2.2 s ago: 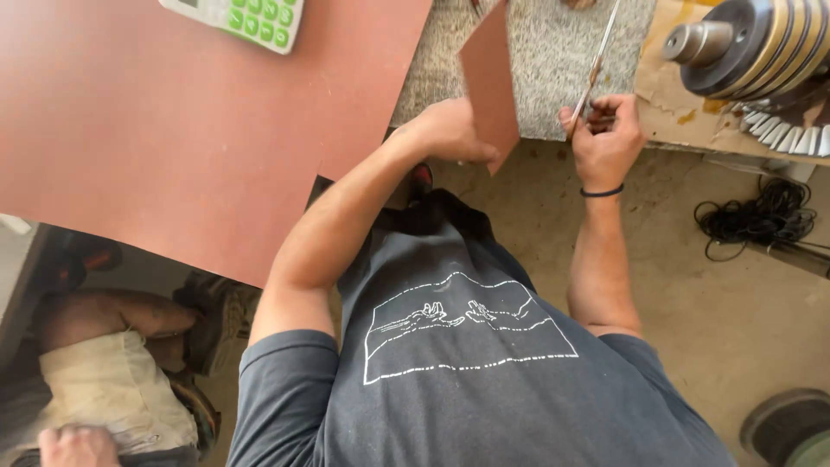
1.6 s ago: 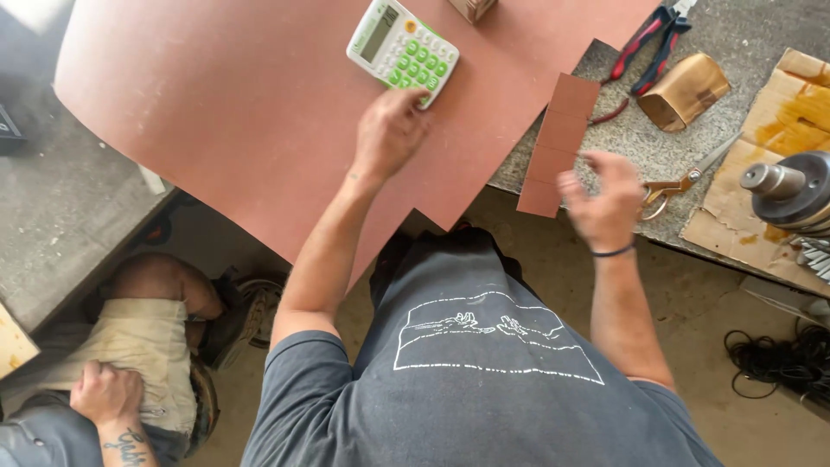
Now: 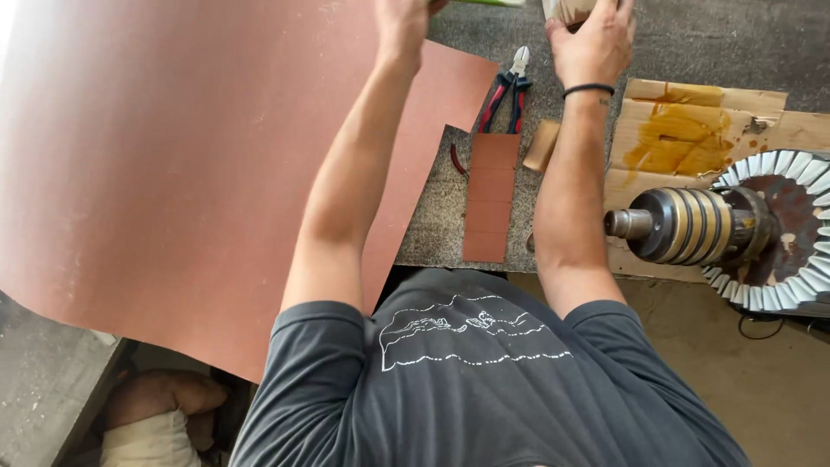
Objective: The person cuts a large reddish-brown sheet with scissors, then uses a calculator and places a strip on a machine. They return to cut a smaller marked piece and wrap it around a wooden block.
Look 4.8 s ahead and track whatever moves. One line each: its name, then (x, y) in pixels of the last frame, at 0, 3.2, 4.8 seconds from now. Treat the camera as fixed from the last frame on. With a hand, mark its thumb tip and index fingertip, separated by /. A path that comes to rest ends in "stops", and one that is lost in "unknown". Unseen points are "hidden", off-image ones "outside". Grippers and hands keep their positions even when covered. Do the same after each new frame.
large reddish-brown sheet: (220, 169) hidden outside
right hand: (556, 22)/outside (495, 262)/(519, 236) (69, 422)/(85, 385)

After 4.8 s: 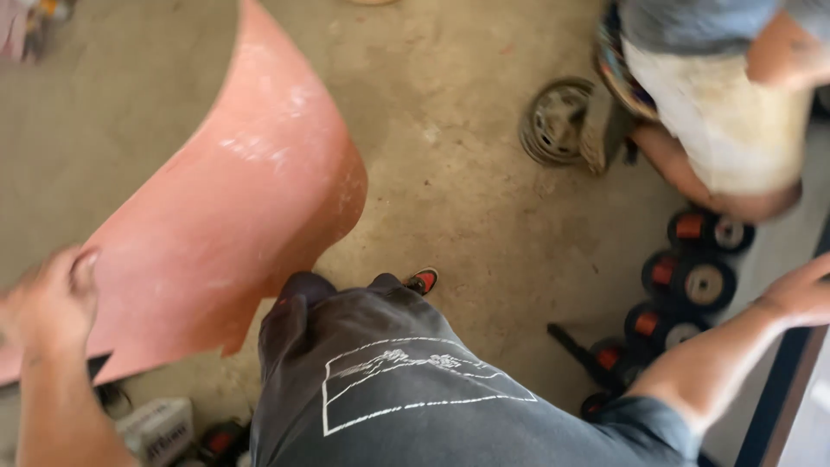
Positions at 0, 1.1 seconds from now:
large reddish-brown sheet: (227, 221) outside
left hand: (90, 252)/(85, 251) outside
right hand: outside/(820, 278) (140, 86)/(134, 77)

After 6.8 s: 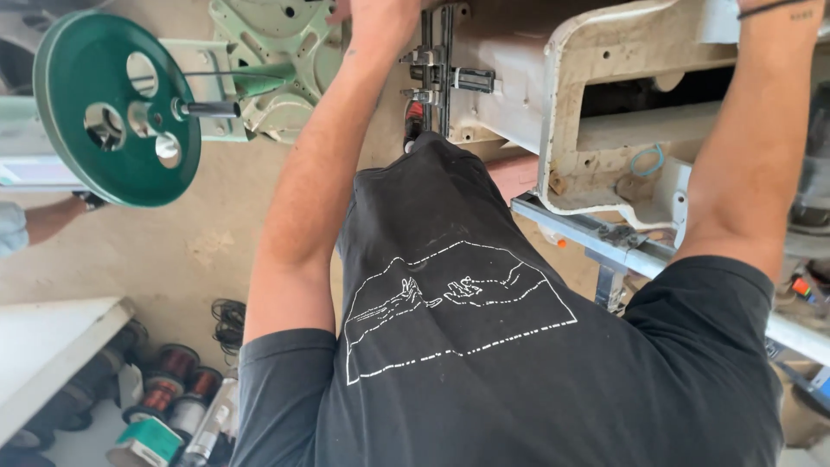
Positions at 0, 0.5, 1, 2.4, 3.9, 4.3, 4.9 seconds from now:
left hand: outside (382, 15)/(368, 9) (343, 198)/(338, 194) (347, 364)/(348, 355) outside outside outside

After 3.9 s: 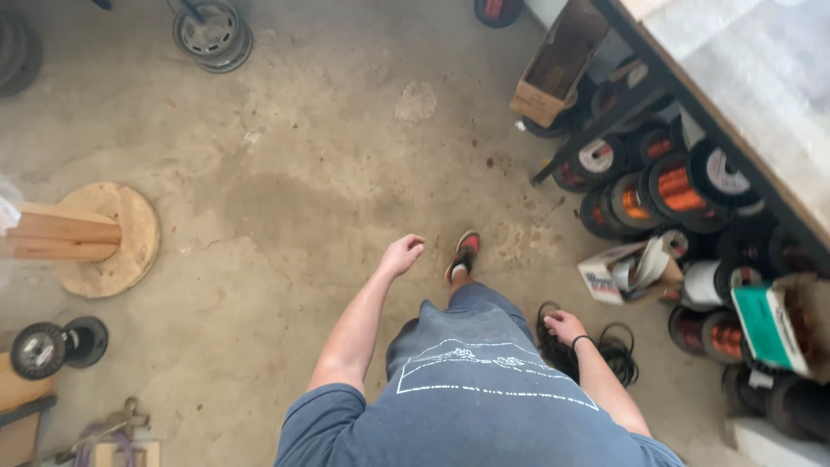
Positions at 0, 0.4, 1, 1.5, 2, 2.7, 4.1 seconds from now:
left hand: (421, 247)/(423, 241) (385, 195)/(384, 196) outside/(345, 3) outside outside outside outside
right hand: (538, 316)/(540, 313) (517, 157)/(518, 156) outside outside outside outside outside

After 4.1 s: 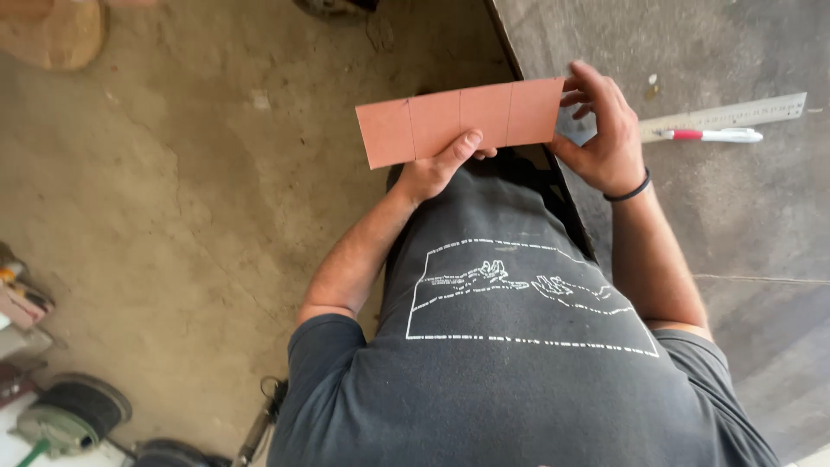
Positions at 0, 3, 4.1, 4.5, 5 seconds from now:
marked reddish-brown strip: (460, 121) (467, 98) (482, 82) (484, 81) (478, 92)
brass-handled scissors: hidden hidden (579, 107) (579, 111) (568, 122)
left hand: (476, 136)/(487, 147) (524, 97)/(527, 100) (560, 63)/(560, 69) (562, 66)/(569, 67) (548, 84)/(556, 89)

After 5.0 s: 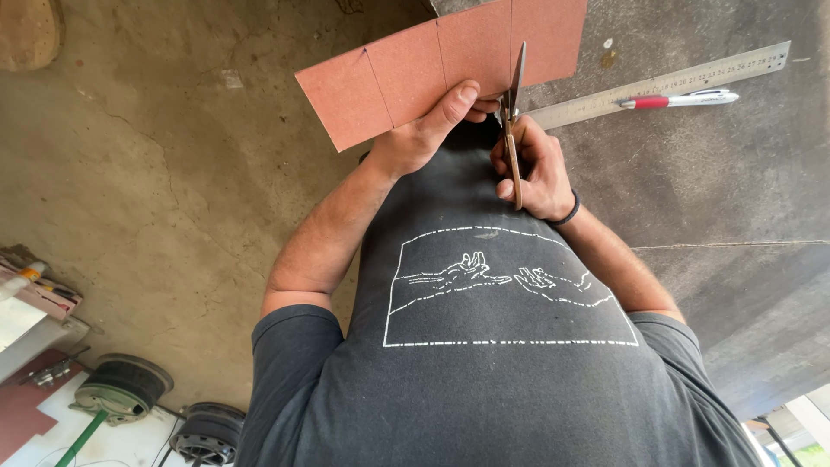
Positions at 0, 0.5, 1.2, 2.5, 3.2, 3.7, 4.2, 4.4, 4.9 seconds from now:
marked reddish-brown strip: (444, 62) (434, 73) (410, 95) (413, 91) (419, 82) (419, 77) (410, 83) stops
brass-handled scissors: (510, 119) (506, 119) (508, 126) (504, 119) (499, 112) (497, 105) (496, 108) stops
left hand: (474, 88)/(489, 88) (468, 90)/(480, 88) (463, 88)/(487, 85) (466, 88)/(485, 91) (461, 89)/(480, 99) (461, 84)/(480, 99) (453, 85)/(475, 99) stops
right hand: (499, 189)/(506, 157) (494, 192)/(507, 170) (496, 187)/(512, 172) (491, 179)/(508, 165) (506, 170)/(496, 157) (498, 163)/(494, 154) (487, 171)/(498, 160) stops

